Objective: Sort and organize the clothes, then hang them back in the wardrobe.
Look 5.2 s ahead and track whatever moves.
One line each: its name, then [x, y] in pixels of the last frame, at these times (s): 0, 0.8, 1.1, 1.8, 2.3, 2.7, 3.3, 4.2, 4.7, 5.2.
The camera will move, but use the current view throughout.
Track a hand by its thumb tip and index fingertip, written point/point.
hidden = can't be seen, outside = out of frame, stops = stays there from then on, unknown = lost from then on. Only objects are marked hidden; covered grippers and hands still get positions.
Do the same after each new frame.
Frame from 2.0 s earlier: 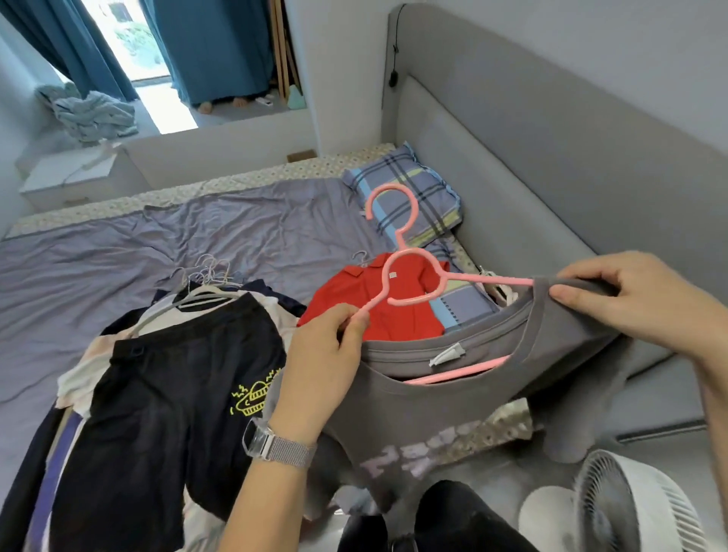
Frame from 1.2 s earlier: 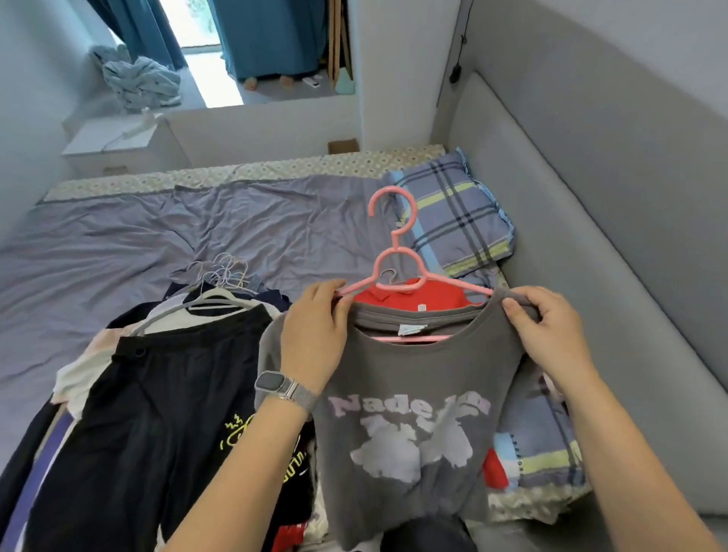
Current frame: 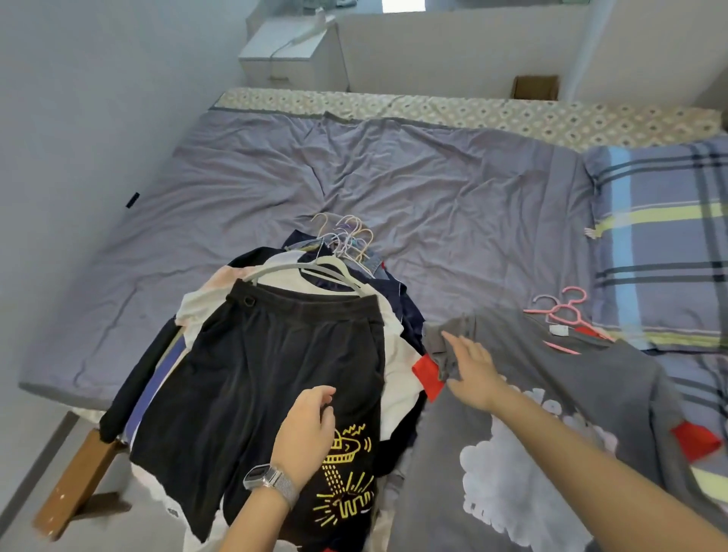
black shorts with yellow print on gray hanger: [273, 393] [303, 404] [308, 401] [282, 411] [281, 494] outside outside outside outside outside
left hand: [329, 403]/[335, 384] [256, 295]/[246, 279] [267, 291]/[253, 287] [215, 300]/[208, 318] [165, 412]/[155, 433] outside unknown
right hand: [453, 380]/[445, 333] [365, 360]/[375, 335] [378, 367]/[385, 342] [370, 362]/[378, 337] [418, 417]/[406, 414] [448, 546]/outside outside outside outside outside

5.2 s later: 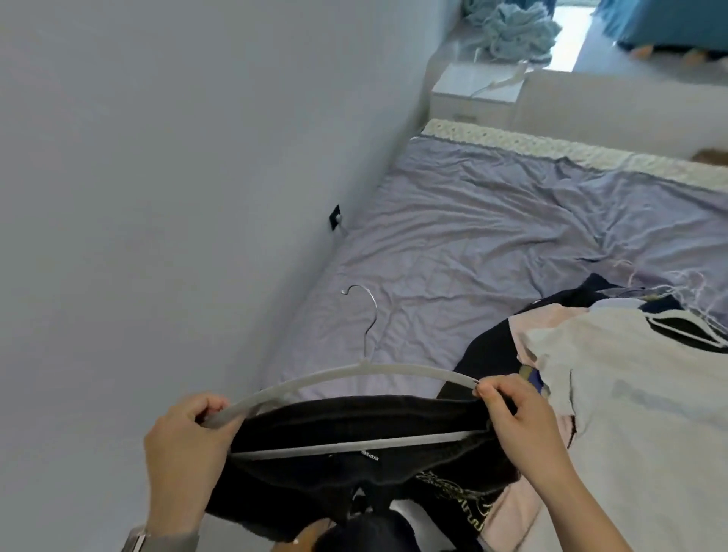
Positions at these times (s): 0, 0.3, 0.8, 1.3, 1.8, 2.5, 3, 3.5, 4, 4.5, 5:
black shorts with yellow print on gray hanger: [358, 472] [374, 408] [384, 335] [393, 347] [407, 336] stops
white lettered T-shirt on cream hanger: [654, 438] [654, 438] [654, 438] [654, 438] [654, 438] [654, 438] [652, 451] [663, 451] [704, 467] [716, 480] outside
left hand: [247, 405]/[239, 419] [286, 321]/[273, 322] [333, 236]/[321, 236] [365, 252]/[347, 237] [426, 310]/[420, 288] [642, 389]/[621, 365] [620, 367]/[604, 351] [634, 358]/[622, 342] [702, 354]/[671, 366] [701, 360]/[681, 374] outside
right hand: [481, 386]/[469, 397] [476, 341]/[465, 344] [486, 255]/[477, 262] [469, 267]/[479, 271] [509, 355]/[517, 354] outside outside outside outside outside outside

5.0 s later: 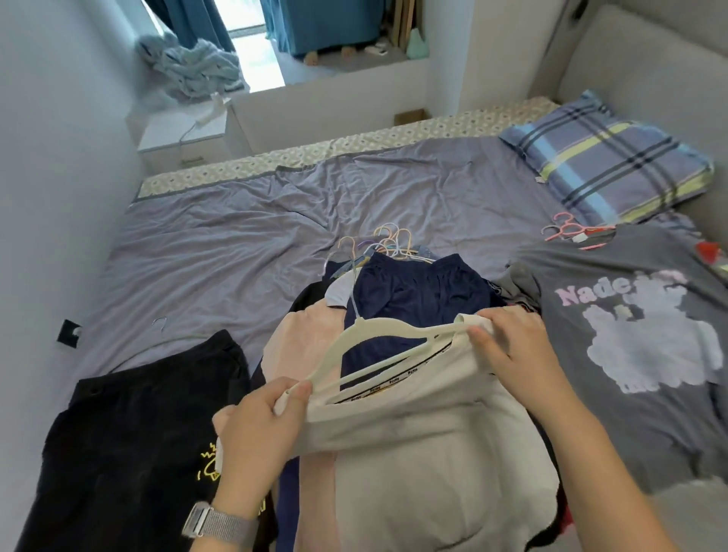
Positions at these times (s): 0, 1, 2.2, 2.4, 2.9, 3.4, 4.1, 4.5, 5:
white lettered T-shirt on cream hanger: [427, 455] outside outside outside [681, 316] [631, 335] stops
navy pants on white wire hanger: [415, 294] [415, 294] [415, 294] [415, 294] [415, 294] [415, 294] [415, 294] [430, 373] [438, 380]
left hand: [303, 377]/[319, 395] outside outside outside [705, 194]/[692, 185] [599, 292]/[583, 282] [449, 356]/[433, 352] [405, 407]/[357, 405] [418, 489]/[409, 480]

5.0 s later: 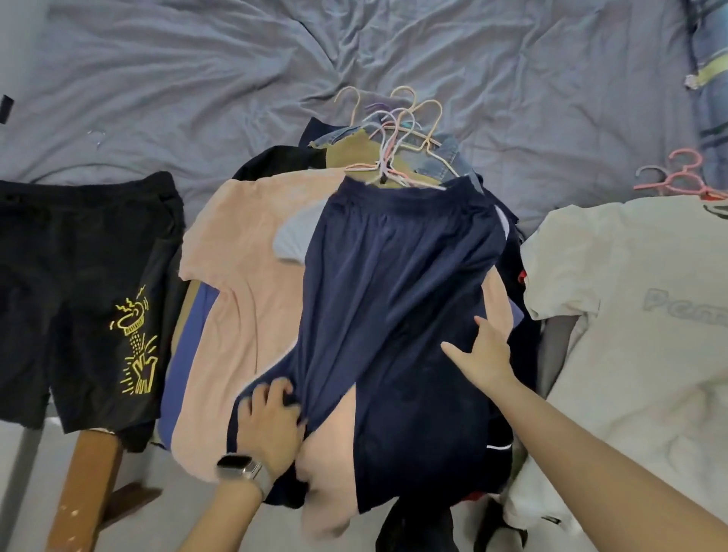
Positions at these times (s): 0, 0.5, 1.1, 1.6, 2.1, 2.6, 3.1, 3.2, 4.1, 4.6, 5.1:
navy pants on white wire hanger: [387, 330] [387, 347] [379, 350] [417, 375] [416, 374] [400, 401] [375, 394] [376, 385] [395, 419] outside outside
peach T-shirt on white wire hanger: [250, 307] [250, 307] [250, 307] [250, 307] [250, 307] [213, 256] [212, 267] [266, 261] [335, 288] stops
blue pants on pink wire hanger: [188, 359] [188, 359] [188, 359] [188, 359] [188, 359] [177, 388] [175, 377] [176, 374] [149, 362] stops
left hand: [305, 440]/[297, 430] [328, 325]/[320, 309] [346, 224]/[332, 229] [341, 275]/[343, 298] [307, 228]/[300, 247] [343, 270]/[330, 289] [298, 264]/[292, 284] [281, 276]/[274, 295] [290, 339]/[282, 363] unknown
right hand: [441, 343]/[475, 318] [451, 358]/[455, 369] [485, 403]/[479, 397] [542, 415]/[539, 406] [544, 277]/[596, 244] [458, 264]/[452, 241] [389, 219]/[406, 235] [412, 158]/[414, 178] [490, 325]/[488, 294] outside unknown

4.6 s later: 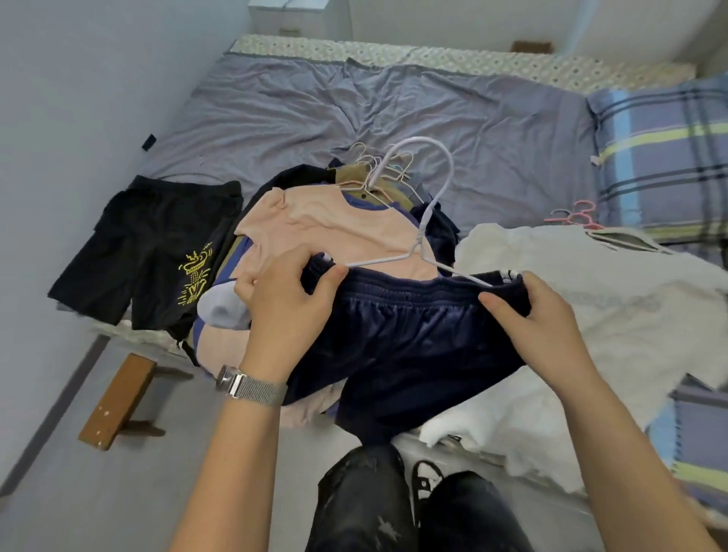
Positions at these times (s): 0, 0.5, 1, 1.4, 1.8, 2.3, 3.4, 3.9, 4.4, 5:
navy pants on white wire hanger: [392, 347] [278, 383] [33, 458] [27, 347] [2, 235] [121, 253] [152, 243] stops
left hand: [341, 255]/[331, 270] outside outside outside outside outside [150, 204]/[169, 192] [214, 241]/[229, 218] [261, 238]/[272, 218] [314, 243]/[315, 234]
right hand: [484, 290]/[494, 296] [239, 347]/[240, 349] outside outside outside [66, 155]/[92, 154] [215, 252]/[225, 250] [305, 284]/[315, 279] [368, 289]/[379, 281] [390, 278]/[391, 270]

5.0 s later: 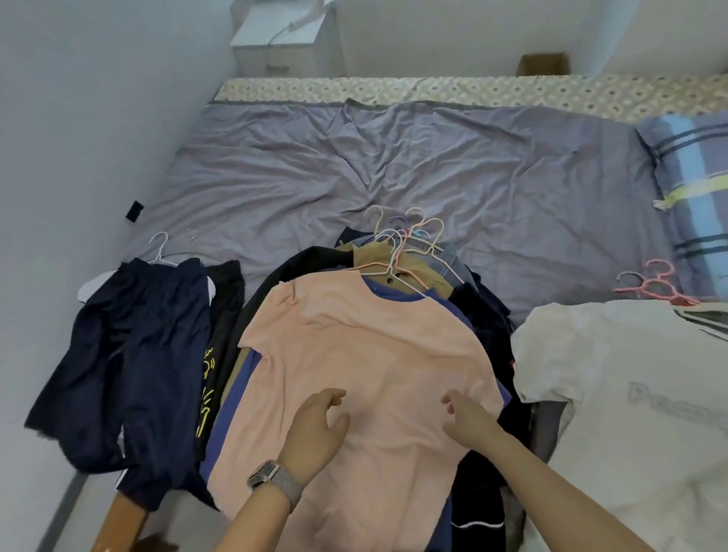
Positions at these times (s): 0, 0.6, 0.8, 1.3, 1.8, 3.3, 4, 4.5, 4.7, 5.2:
peach T-shirt on white wire hanger: [364, 398] [356, 394] [350, 399] [372, 416] [375, 429] [354, 466] [359, 466] outside outside hidden
blue pants on pink wire hanger: [231, 410] [231, 410] [231, 410] [231, 410] [231, 410] [316, 352] [355, 478] stops
left hand: [346, 412]/[345, 391] [350, 394]/[349, 377] [347, 399]/[348, 382] [327, 331]/[319, 305] [329, 349]/[333, 366] [269, 408]/[267, 415] [295, 391]/[289, 399] outside outside unknown
right hand: [446, 421]/[443, 400] [430, 325]/[439, 312] [430, 331]/[430, 336] [415, 346]/[451, 360] [426, 315]/[429, 298] [423, 318]/[422, 330] [399, 317]/[392, 331] [435, 537]/outside outside unknown

